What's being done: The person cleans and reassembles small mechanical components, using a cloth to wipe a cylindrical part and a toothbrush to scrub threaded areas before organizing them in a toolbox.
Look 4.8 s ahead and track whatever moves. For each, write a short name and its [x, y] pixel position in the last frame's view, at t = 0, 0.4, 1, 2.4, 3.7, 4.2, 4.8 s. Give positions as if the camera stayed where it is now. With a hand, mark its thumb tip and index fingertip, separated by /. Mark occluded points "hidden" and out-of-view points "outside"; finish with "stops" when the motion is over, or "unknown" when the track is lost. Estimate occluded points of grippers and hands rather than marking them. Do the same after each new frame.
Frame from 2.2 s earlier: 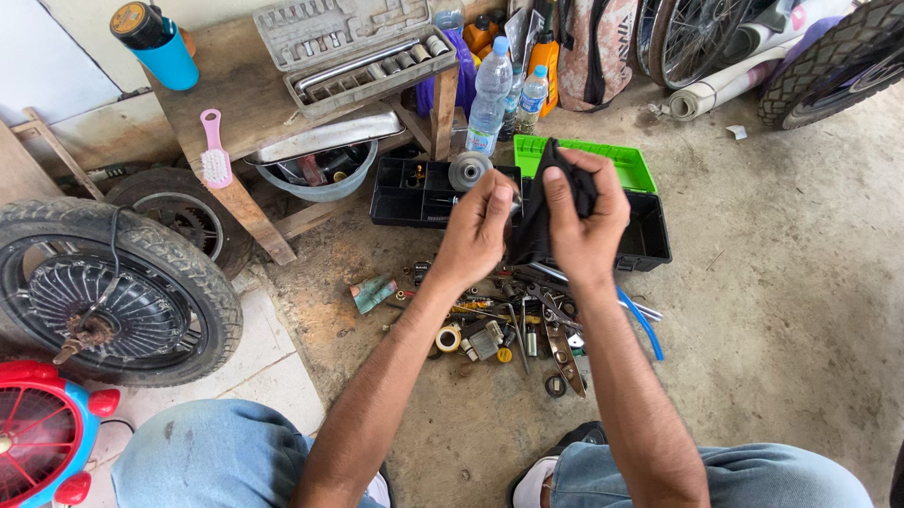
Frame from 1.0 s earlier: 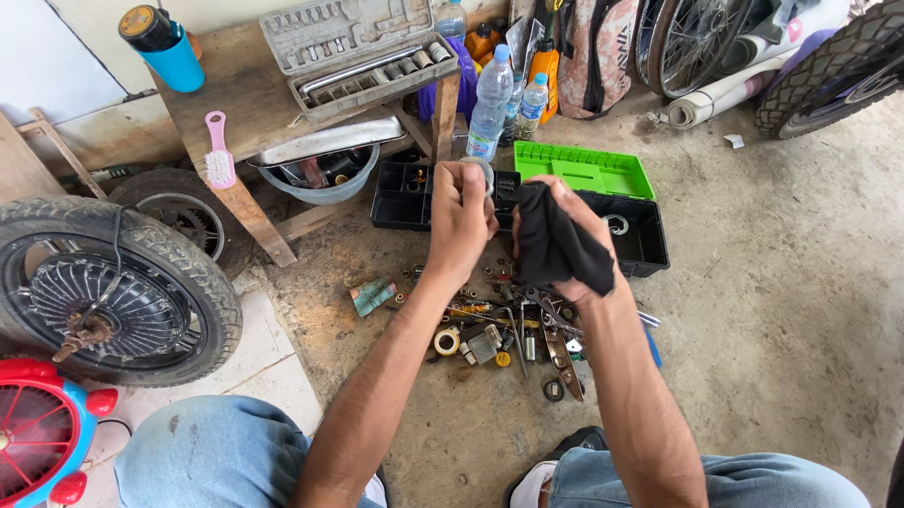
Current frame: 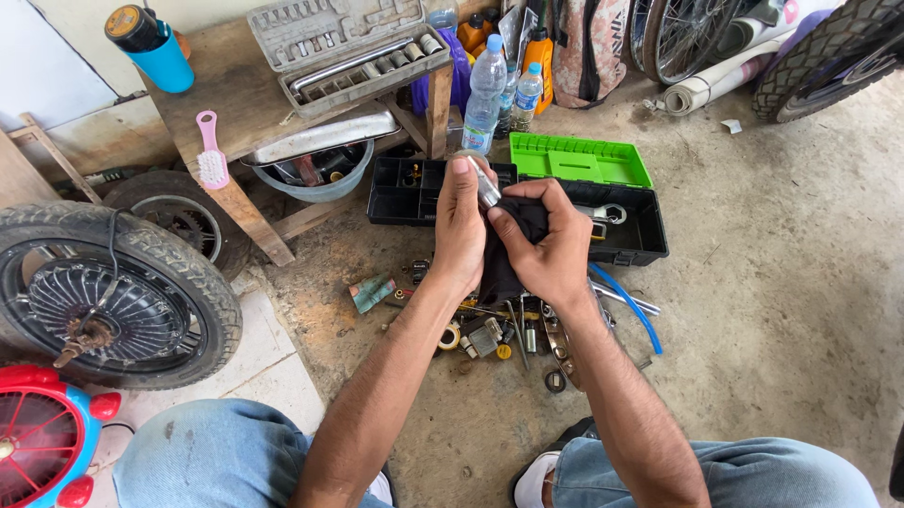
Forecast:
black cloth: [508, 247] [534, 250] [520, 265] [517, 302] stops
shiny silver cylindrical socket: [484, 185] [492, 188] [451, 211] [458, 142] [423, 178] stops
left hand: [456, 165]/[487, 179] [467, 165]/[496, 180] [442, 189]/[457, 203] [455, 159]/[446, 137] [411, 208]/[401, 188] [411, 205]/[400, 189] [413, 211]/[402, 195]
right hand: [497, 212]/[514, 195] [518, 205]/[496, 215] [528, 246]/[538, 241] [481, 155]/[468, 148] [428, 190]/[422, 176] [433, 190]/[421, 181] [437, 194]/[424, 179]

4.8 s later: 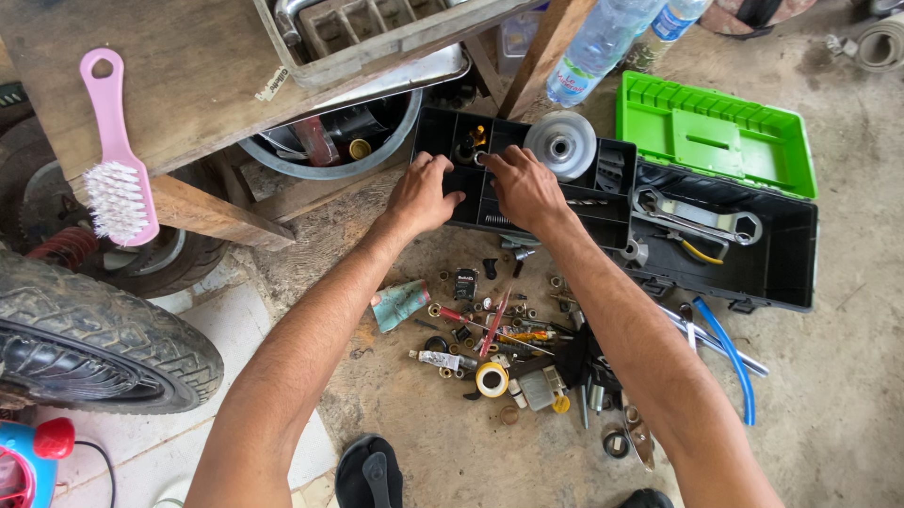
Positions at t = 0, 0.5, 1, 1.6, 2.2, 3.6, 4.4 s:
black cloth: [582, 356] [582, 356] [582, 356] [582, 356] [580, 353] outside outside
small dull metal nut: hidden hidden hidden hidden [554, 293] outside outside
left hand: [461, 200]/[446, 170] [479, 240]/[470, 208] [502, 305]/[507, 292] [488, 310]/[492, 299] [559, 304]/[562, 287] outside outside
right hand: [499, 182]/[484, 156] [557, 238]/[558, 218] [568, 317]/[569, 302] [582, 342]/[582, 330] [570, 353]/[599, 331] outside/[848, 451] outside

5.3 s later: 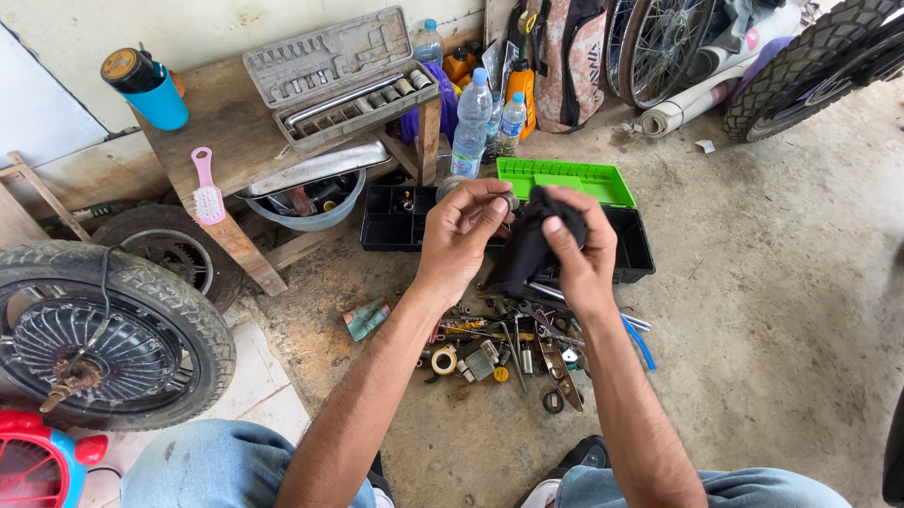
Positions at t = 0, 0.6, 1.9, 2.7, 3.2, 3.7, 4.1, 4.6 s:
black cloth: [534, 240] [531, 255] [552, 248] [533, 252] [539, 256] [527, 270] [561, 288] [540, 255]
small dull metal nut: [508, 203] [519, 227] [519, 209] [522, 214] [508, 204] [519, 224] [532, 237] [499, 198]
left hand: [503, 206]/[508, 188] [516, 245]/[517, 239] [516, 225]/[520, 192] [520, 224]/[523, 202] [503, 207]/[514, 190] [518, 235]/[513, 227] [536, 250]/[530, 232] [490, 197]/[503, 194]
right hand: [544, 224]/[549, 194] [544, 208]/[536, 202] [570, 208]/[556, 193] [548, 214]/[544, 207] [550, 216]/[549, 203] [525, 233]/[537, 221] [547, 230]/[531, 232] [552, 217]/[553, 204]

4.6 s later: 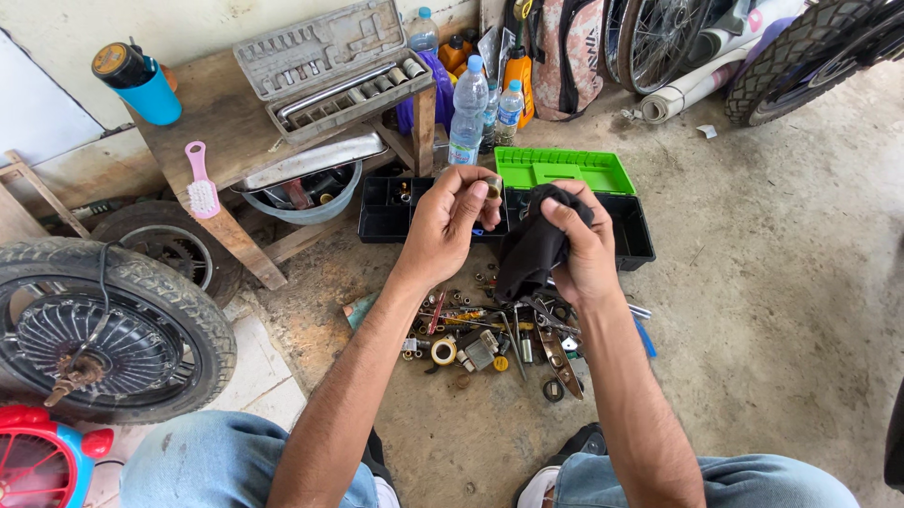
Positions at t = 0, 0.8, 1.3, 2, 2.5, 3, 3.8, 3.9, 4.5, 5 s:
black cloth: [535, 244] [503, 239] [525, 235] [499, 307] [503, 319] stops
small dull metal nut: [493, 188] [494, 198] [491, 206] [488, 216] [480, 228] [429, 233] hidden hidden hidden [374, 197]
left hand: [483, 186]/[497, 184] [487, 198]/[493, 198] [507, 232]/[517, 215] [486, 223]/[492, 204] [486, 237]/[488, 217] [435, 236]/[429, 226] [375, 203]/[372, 205] [373, 198]/[372, 201] [374, 211]/[374, 214] [385, 224]/[373, 212]
right hand: [548, 206]/[548, 192] [500, 216]/[505, 217] [534, 192]/[533, 193] [498, 283]/[509, 278] [513, 303]/[529, 288] [451, 245]/[456, 237] [415, 211]/[419, 205] [416, 210]/[421, 205] [425, 217]/[429, 212] [450, 232]/[456, 219]

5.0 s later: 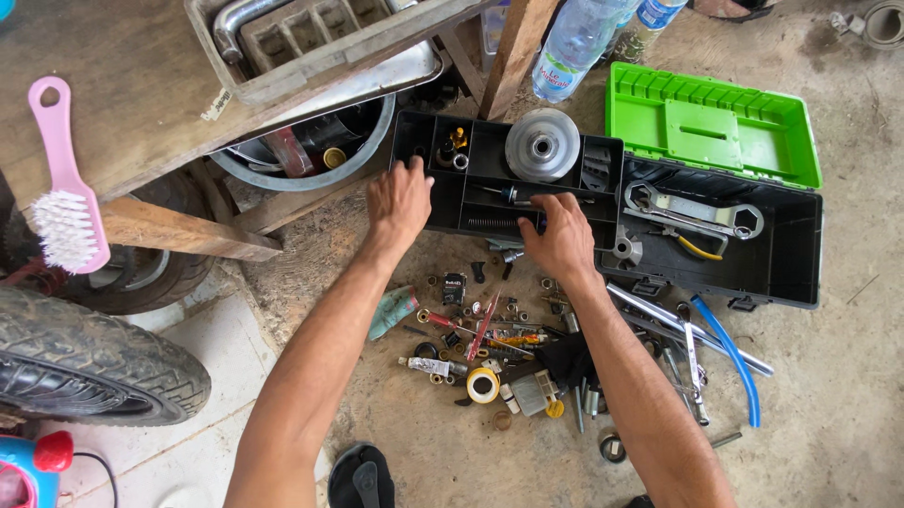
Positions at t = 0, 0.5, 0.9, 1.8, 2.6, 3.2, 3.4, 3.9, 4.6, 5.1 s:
small round metal bushing: hidden hidden hidden hidden hidden [468, 284] [451, 289] [449, 285] [638, 310] [681, 495]
red-handled toothbrush: [483, 326] [483, 326] [483, 326] [483, 326] [483, 326] [483, 326] [478, 320] [495, 312] [776, 374] outside
left hand: [427, 181]/[412, 158] [449, 229]/[443, 224] [450, 231]/[442, 228] [458, 277]/[451, 267] [496, 310]/[503, 308] [470, 294]/[469, 282] [444, 298]/[445, 285] [450, 289]/[448, 277] [627, 324]/[621, 313] outside/[687, 439]
right hand: [523, 223]/[534, 201] [534, 218]/[536, 208] [536, 221]/[539, 213] [568, 281]/[575, 265] [569, 339]/[573, 326] [496, 345]/[502, 333] [468, 328]/[487, 327] [496, 310]/[502, 315] [779, 393]/[701, 397] outside

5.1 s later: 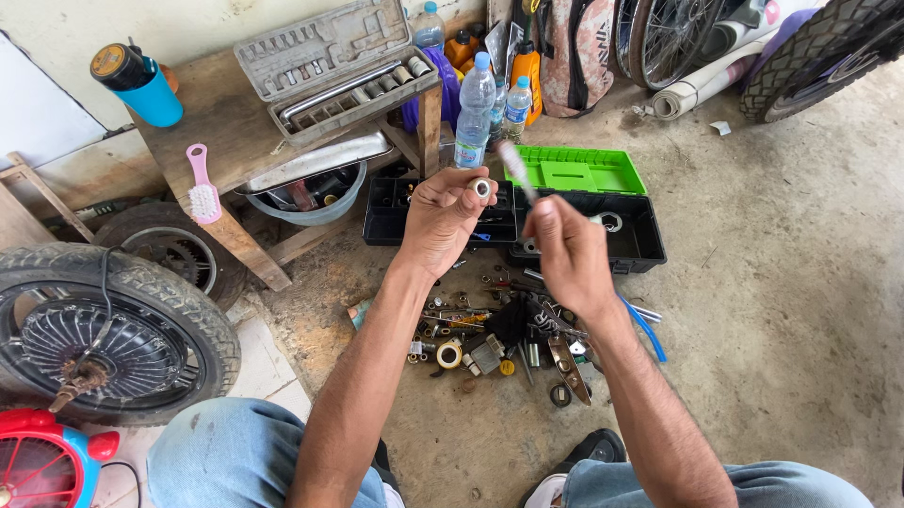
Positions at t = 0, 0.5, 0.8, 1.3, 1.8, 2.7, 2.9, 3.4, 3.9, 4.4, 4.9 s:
small round metal bushing: [482, 188] [478, 187] [476, 185] [510, 192] [525, 197] [501, 176] [495, 181] [493, 181] [489, 164] [500, 176] [498, 172]
red-handled toothbrush: [525, 186] [516, 216] [518, 217] [574, 162] [577, 162] [546, 210] [556, 189] [550, 208] [573, 171] [567, 184] [560, 189]
left hand: [472, 198]/[482, 174] [474, 200]/[479, 175] [472, 200]/[478, 175] [528, 211]/[520, 179] [532, 214]/[524, 178] [511, 190]/[497, 158] [510, 195]/[495, 162] [507, 198]/[499, 162] [498, 178]/[500, 140] [503, 185]/[509, 164] [499, 179]/[487, 147]
right hand: [540, 206]/[530, 237] [535, 212]/[533, 244] [534, 212]/[532, 242] [549, 199]/[532, 205] [547, 199]/[526, 203] [555, 210]/[572, 234] [565, 195]/[581, 225] [562, 207]/[581, 232] [588, 185]/[562, 214] [578, 192]/[558, 223] [573, 194]/[559, 227]

